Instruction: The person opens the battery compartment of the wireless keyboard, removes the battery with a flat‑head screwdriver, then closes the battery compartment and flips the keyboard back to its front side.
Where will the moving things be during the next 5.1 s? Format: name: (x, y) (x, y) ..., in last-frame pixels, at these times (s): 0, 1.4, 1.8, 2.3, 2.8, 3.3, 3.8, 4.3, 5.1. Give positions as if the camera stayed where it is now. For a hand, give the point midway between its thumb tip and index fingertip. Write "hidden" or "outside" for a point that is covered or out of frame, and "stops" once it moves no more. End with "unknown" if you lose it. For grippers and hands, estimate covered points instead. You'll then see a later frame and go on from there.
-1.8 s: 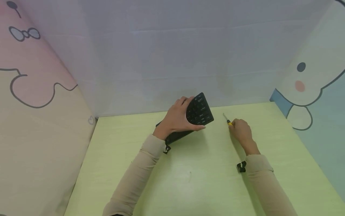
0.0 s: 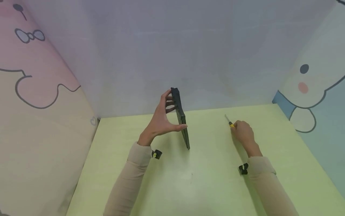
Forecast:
black wireless keyboard: (182, 118) (180, 123) (181, 123) (181, 123) (181, 123) (181, 122) (181, 121) (182, 123) (184, 128)
left hand: (179, 106) (169, 113) (170, 113) (171, 113) (172, 113) (170, 112) (163, 109) (160, 117) (159, 127)
right hand: (233, 127) (227, 122) (208, 122) (197, 131) (195, 137) (195, 138) (199, 135) (203, 132) (206, 131)

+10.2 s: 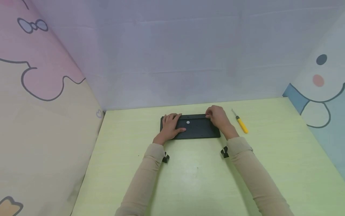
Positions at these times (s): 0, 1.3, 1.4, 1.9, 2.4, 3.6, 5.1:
small black battery cover: (204, 116) (205, 115) (205, 115) (211, 111) (214, 112) stops
right hand: (205, 115) (206, 115) (207, 114) (213, 111) (216, 112) (216, 111) (238, 120)

